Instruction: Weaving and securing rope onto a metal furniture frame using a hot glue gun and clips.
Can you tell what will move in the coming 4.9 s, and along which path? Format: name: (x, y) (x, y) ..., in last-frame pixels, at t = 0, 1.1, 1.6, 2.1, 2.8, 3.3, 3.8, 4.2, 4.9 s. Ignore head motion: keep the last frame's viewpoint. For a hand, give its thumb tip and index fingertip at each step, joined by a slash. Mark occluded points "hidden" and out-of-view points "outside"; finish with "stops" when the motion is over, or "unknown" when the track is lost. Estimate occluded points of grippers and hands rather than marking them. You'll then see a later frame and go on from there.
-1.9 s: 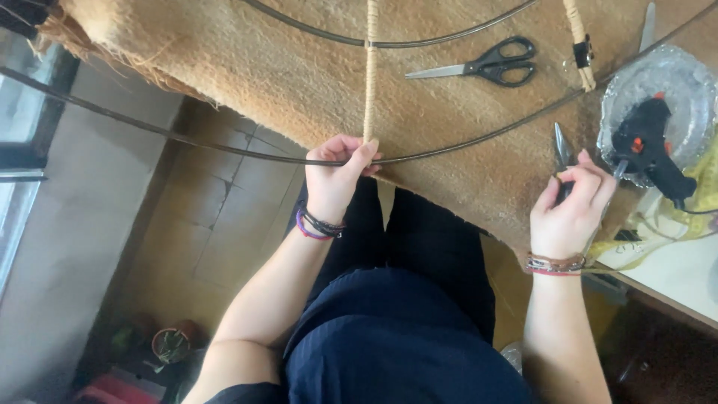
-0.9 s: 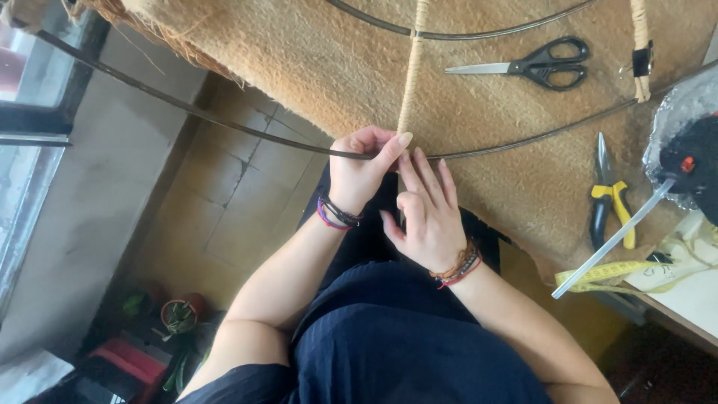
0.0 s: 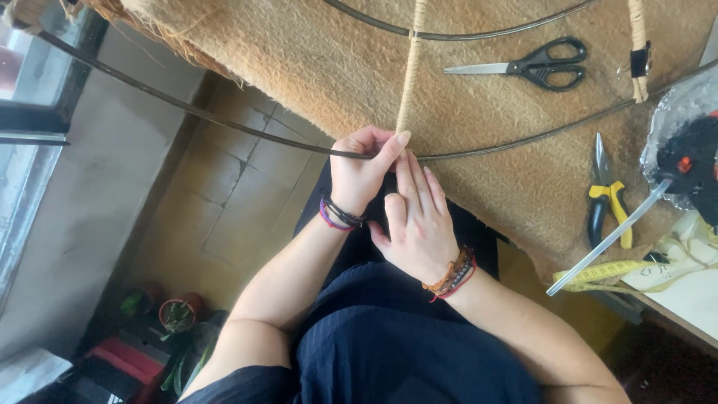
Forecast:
left hand: (403, 136)/(400, 139) (404, 136)/(401, 140) (405, 136)/(400, 140) (363, 124)/(398, 137) (397, 157)/(394, 160) (393, 153)/(393, 158) (395, 156)/(392, 159) (407, 173)/(396, 172) (394, 158)/(395, 188)
right hand: (371, 211)/(392, 195) (371, 213)/(393, 198) (372, 214)/(393, 198) (426, 172)/(438, 171) (395, 142)/(390, 130) (390, 139)/(397, 134) (390, 140)/(397, 132) (391, 139)/(396, 133) (394, 144)/(397, 141)

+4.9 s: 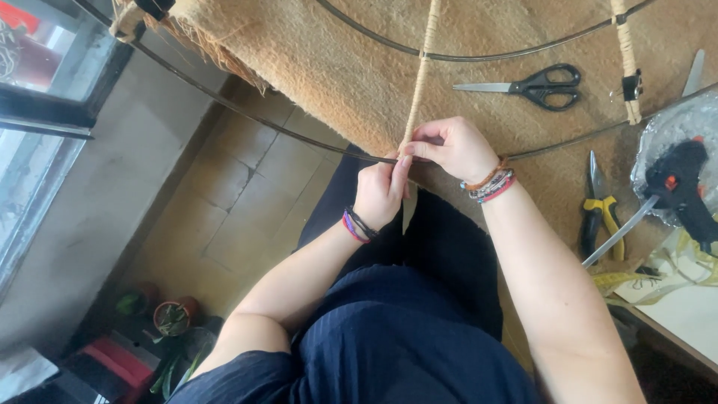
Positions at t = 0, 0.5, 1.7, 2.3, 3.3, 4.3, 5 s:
round metal frame with rope-wrapped spokes: (425, 55) (425, 56) (479, 47) (494, 44) (481, 46) (481, 46) (468, 16)
black binder clip: (647, 270) (647, 270) (647, 270) (647, 270) (698, 277) (503, 152) (277, 50)
left hand: (405, 159)/(405, 188) (405, 158)/(403, 195) (362, 135)/(362, 188) (264, 20)/(245, 79) (450, 167)/(470, 133) (441, 178)/(461, 164) (236, 69)/(226, 57)
right hand: (405, 147)/(408, 145) (405, 149)/(412, 148) (366, 126)/(370, 131) (281, 8)/(272, 8) (654, 282)/(664, 279) (510, 156)/(499, 172) (305, 74)/(307, 56)

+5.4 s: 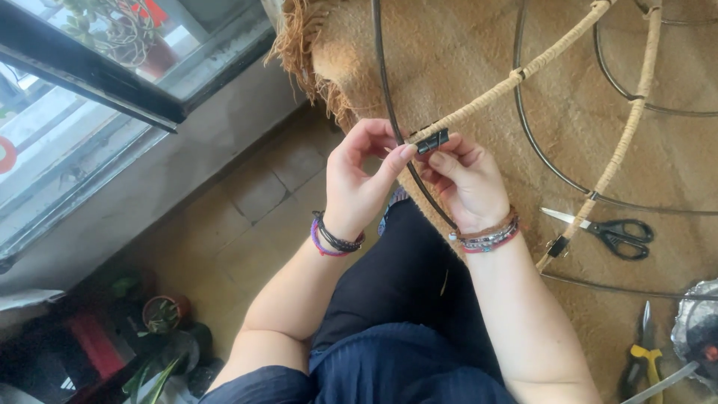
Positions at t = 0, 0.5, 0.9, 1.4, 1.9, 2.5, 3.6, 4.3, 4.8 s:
black binder clip: (431, 139) (431, 133) (436, 129) (442, 115) (427, 117) (426, 127) (429, 124) (435, 139) (433, 133)
left hand: (417, 149)/(404, 134) (418, 149)/(412, 130) (403, 143)/(412, 120) (403, 145)/(405, 118) (410, 130)/(414, 140) (411, 134)/(412, 135) (410, 138)/(416, 134) (412, 138)/(416, 139) (412, 142)/(415, 143)
right hand: (436, 158)/(445, 152) (434, 153)/(444, 146) (436, 148)/(438, 134) (467, 160)/(465, 134) (426, 133)/(425, 128) (428, 144)/(432, 141) (422, 139)/(429, 131) (432, 151)/(437, 148) (432, 148)/(435, 148)

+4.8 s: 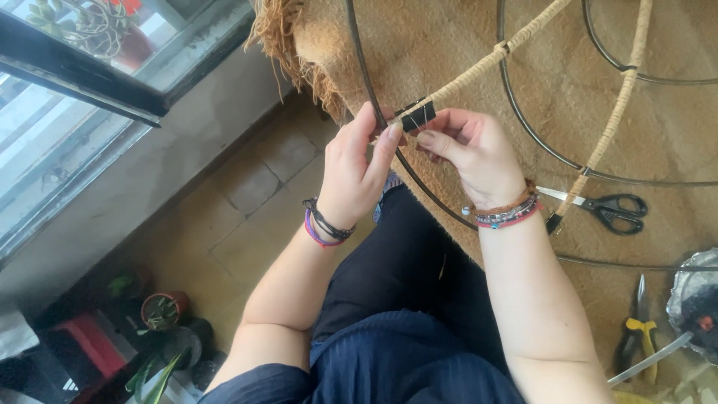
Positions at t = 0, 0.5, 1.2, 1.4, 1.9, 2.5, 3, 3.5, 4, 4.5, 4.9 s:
round metal frame with rope-wrapped spokes: (578, 143) (581, 146) (605, 178) (605, 177) (596, 174) (575, 163) (547, 142) (550, 139) (537, 135) stops
black binder clip: (416, 116) (418, 118) (340, 10) stops
black binder clip: (554, 223) (554, 223) (554, 223) (563, 227) (588, 255) (600, 269) (591, 250) (572, 207) (559, 170) stops
left hand: (395, 127)/(399, 128) (397, 128)/(399, 125) (538, 267)/(532, 247) (545, 256)/(532, 251) (544, 254)/(526, 250) (533, 249)/(520, 238) (503, 230)/(494, 219) (492, 214)/(486, 208) (471, 213)/(477, 203) (467, 210)/(473, 195) (467, 213)/(470, 202)
right hand: (418, 132)/(422, 131) (419, 139)/(421, 122) (578, 255)/(585, 265) (542, 220)/(566, 255) (581, 258)/(581, 290) (583, 273)/(588, 280) (577, 256)/(581, 266) (542, 213)/(563, 221) (612, 220)/(625, 192) (612, 242)/(619, 193) (621, 250)/(626, 219)

